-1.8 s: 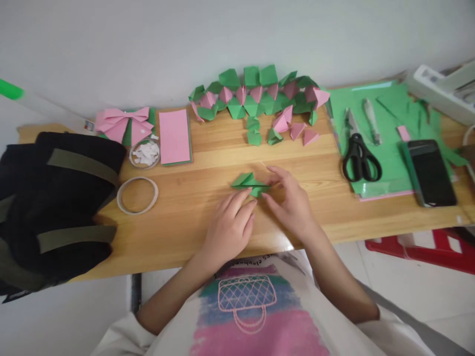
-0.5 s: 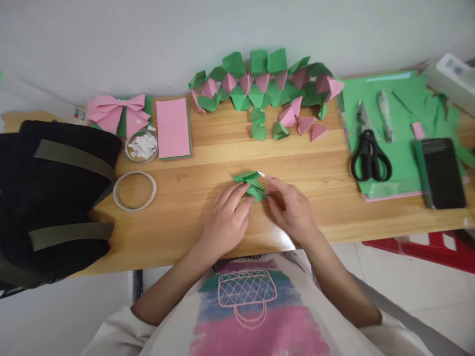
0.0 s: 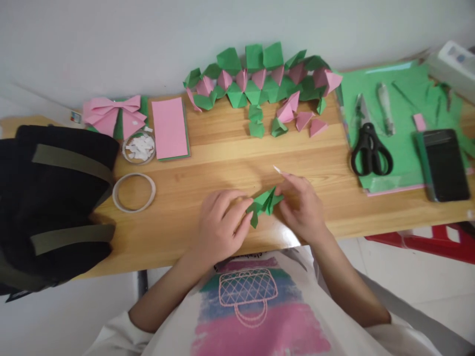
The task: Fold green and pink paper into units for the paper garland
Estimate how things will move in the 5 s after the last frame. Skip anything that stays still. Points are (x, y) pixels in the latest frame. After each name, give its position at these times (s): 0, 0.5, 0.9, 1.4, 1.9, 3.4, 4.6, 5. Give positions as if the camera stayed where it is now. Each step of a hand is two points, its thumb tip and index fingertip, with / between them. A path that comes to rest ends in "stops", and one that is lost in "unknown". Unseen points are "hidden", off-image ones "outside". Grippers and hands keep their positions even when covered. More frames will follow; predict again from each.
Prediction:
green folded paper piece: (264, 203) (264, 206) (256, 193) (255, 189) (254, 191) (251, 190) stops
small white double-sided tape strip: (277, 169) (275, 165) (272, 174) (267, 178) (267, 177) (260, 179) (257, 184) (253, 189)
left hand: (247, 212)/(252, 204) (255, 219)/(260, 195) (238, 205)/(247, 204) (252, 205)/(256, 189) (255, 207)/(252, 189) (246, 197)/(248, 193) (249, 204)/(247, 193) (249, 204)/(245, 195)
right hand: (285, 195)/(278, 173) (280, 196)/(277, 171) (275, 203)/(274, 178) (276, 202)/(270, 181) (277, 202)/(269, 181) (268, 199)/(264, 181) (262, 194)/(262, 189) (254, 205)/(258, 191)

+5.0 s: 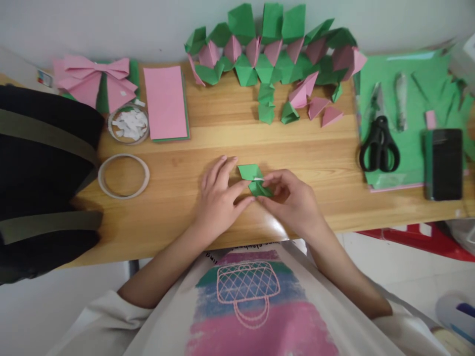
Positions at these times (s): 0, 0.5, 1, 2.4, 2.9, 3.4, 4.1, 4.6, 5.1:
left hand: (251, 195)/(249, 185) (252, 196)/(249, 184) (252, 195)/(249, 184) (248, 186)/(248, 183) stops
right hand: (258, 196)/(263, 182) (261, 194)/(266, 183) (261, 196)/(263, 185) (259, 194)/(257, 185) (261, 195)/(256, 184) (267, 198)/(262, 183) (259, 200)/(254, 183) (264, 195)/(258, 189) (267, 198)/(256, 194)

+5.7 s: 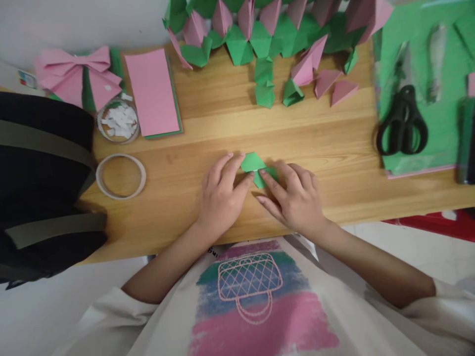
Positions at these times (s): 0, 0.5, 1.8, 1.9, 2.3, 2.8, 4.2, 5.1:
right hand: (256, 197)/(261, 172) (256, 194)/(262, 171) (258, 176)/(254, 170) (258, 175)/(254, 170) (259, 175)/(254, 170) (259, 176)/(254, 170) (267, 184)/(262, 187) (262, 172)/(260, 174)

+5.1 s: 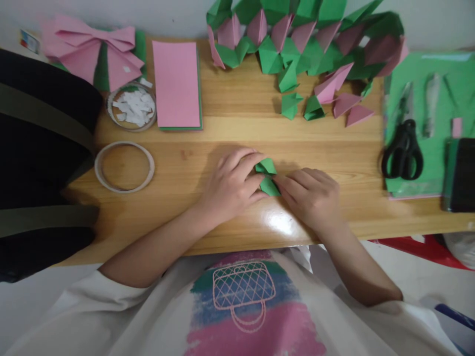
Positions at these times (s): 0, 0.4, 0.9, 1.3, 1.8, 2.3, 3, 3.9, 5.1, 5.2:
green folded paper piece: (267, 176) (261, 175) (261, 179) (263, 182) (262, 184) (262, 183) (264, 183) (263, 183) (267, 182) (268, 182)
left hand: (269, 190)/(264, 180) (263, 185)/(259, 186) (260, 183)/(257, 187) stops
right hand: (279, 180)/(275, 182) (270, 182)/(265, 176) (271, 181)/(263, 182) (265, 180)/(255, 177) (264, 184)/(254, 184) (264, 183)/(264, 183) (268, 184)/(267, 180) (265, 181)/(265, 181) (283, 183)/(279, 184) (286, 183)/(288, 185)

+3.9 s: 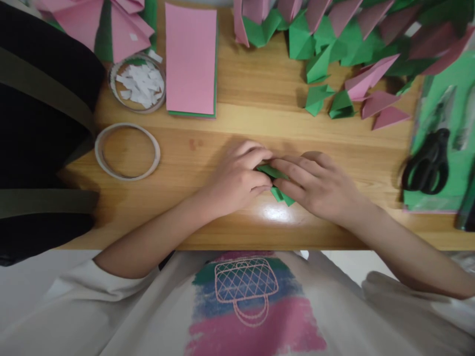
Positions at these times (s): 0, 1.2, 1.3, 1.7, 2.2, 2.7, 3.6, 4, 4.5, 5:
green folded paper piece: (275, 183) (279, 182) (279, 183) (278, 183) (279, 182) (279, 185) (276, 183) (281, 182) (282, 181) (285, 188)
small white double-sided tape strip: hidden (290, 185) (295, 187) (303, 207) (275, 222) (273, 217) (292, 207) (302, 202) (292, 143) hidden
left hand: (273, 183)/(266, 188) (271, 182)/(267, 188) (271, 181)/(267, 188) (274, 184)/(269, 187) (273, 186)/(265, 191) (271, 187)/(276, 176) (268, 213)/(276, 182) (266, 214)/(278, 181) (278, 215)/(283, 180) (276, 198)/(279, 183)
right hand: (278, 182)/(277, 181) (296, 186)/(292, 186) (300, 186)/(302, 188) (310, 212)/(309, 213) (283, 222)/(278, 224) (282, 221)/(276, 221) (283, 212)/(278, 214) (305, 208)/(304, 208) (299, 132)/(300, 118) (121, 44)/(114, 61)

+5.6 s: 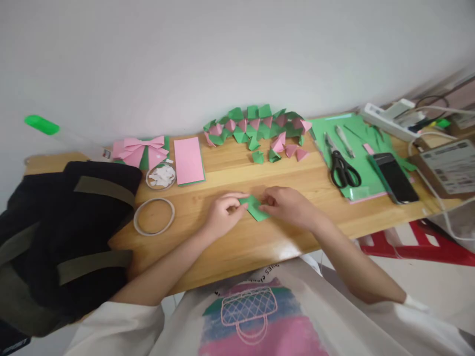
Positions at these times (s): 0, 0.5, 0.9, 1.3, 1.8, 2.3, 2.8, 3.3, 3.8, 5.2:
green folded paper piece: (255, 207) (272, 230) (284, 241) (280, 244) (310, 127) (300, 75) (292, 81) (307, 87) (293, 91) (285, 102)
left hand: (246, 202)/(240, 215) (254, 192)/(251, 195) (270, 236)/(267, 221) (271, 231)/(267, 221) (286, 138)/(289, 150) (262, 112)/(275, 94) (260, 116)/(272, 103) (261, 111)/(300, 114) (282, 131)/(276, 109) (270, 120)/(269, 116)
right hand: (262, 206)/(266, 207) (270, 206)/(272, 210) (283, 226)/(288, 230) (292, 242)/(293, 246) (308, 150)/(307, 139) (296, 111)/(299, 107) (294, 108)/(296, 88) (299, 102)/(298, 103) (296, 102)/(297, 107) (280, 127)/(289, 125)

